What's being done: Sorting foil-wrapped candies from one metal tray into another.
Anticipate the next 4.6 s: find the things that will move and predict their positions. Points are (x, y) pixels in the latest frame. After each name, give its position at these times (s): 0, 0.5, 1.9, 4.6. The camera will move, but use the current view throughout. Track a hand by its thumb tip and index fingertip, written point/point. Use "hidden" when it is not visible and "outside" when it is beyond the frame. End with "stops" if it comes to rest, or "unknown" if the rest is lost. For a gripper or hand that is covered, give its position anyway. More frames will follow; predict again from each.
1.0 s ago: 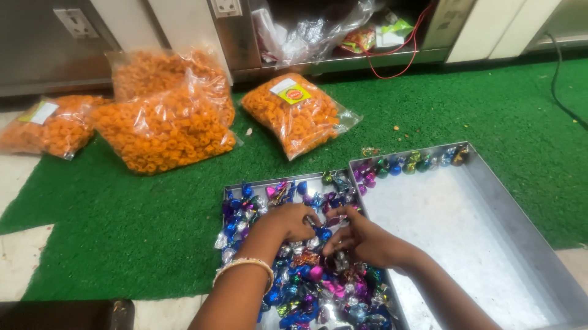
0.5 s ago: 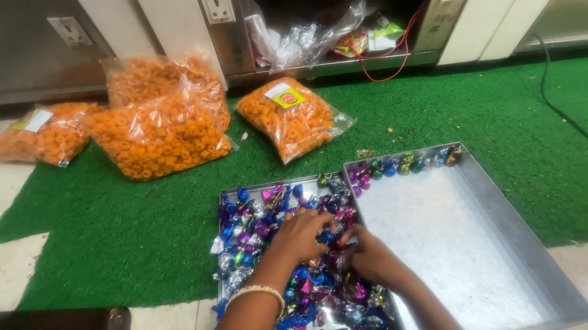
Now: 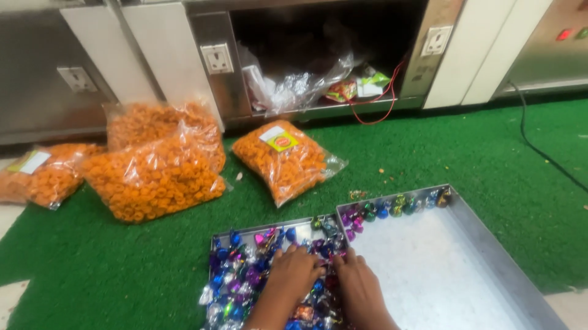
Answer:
dark foil-wrapped candy: hidden hidden (372, 226) (365, 281)
left hand: (325, 273)/(318, 266) (318, 268)/(318, 266) (325, 257)/(326, 254) outside/(266, 219)
right hand: (337, 278)/(338, 260) (327, 257)/(331, 242) (365, 230)/(368, 226) unknown

